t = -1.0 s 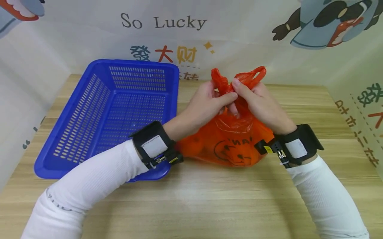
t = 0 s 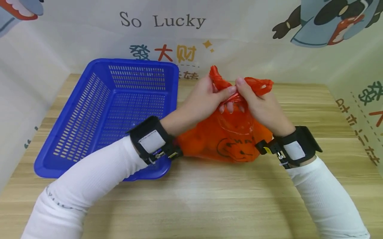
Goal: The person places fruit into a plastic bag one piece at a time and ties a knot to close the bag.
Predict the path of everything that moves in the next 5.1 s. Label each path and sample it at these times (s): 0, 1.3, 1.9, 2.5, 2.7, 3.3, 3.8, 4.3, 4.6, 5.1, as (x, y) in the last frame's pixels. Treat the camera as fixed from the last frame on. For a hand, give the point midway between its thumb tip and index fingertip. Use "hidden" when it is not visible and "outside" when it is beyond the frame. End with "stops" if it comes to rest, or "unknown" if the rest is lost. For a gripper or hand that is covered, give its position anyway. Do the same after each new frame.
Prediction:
left hand: (226, 92) (217, 93) (226, 98) (221, 105) (221, 106) (221, 108) (220, 98) (215, 96) (221, 99) (223, 99)
right hand: (225, 93) (222, 89) (223, 90) (221, 94) (221, 96) (224, 112) (225, 110) (227, 104) (224, 104) (222, 106)

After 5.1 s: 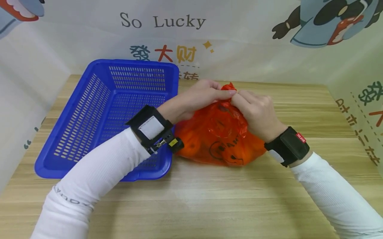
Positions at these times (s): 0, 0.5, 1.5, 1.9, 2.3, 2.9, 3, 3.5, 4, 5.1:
left hand: (223, 99) (218, 94) (214, 93) (206, 89) (197, 90) (188, 92) (187, 92) (182, 90) (176, 88) unknown
right hand: (222, 106) (223, 108) (240, 101) (244, 112) (247, 121) (249, 130) (250, 131) (251, 136) (249, 145) unknown

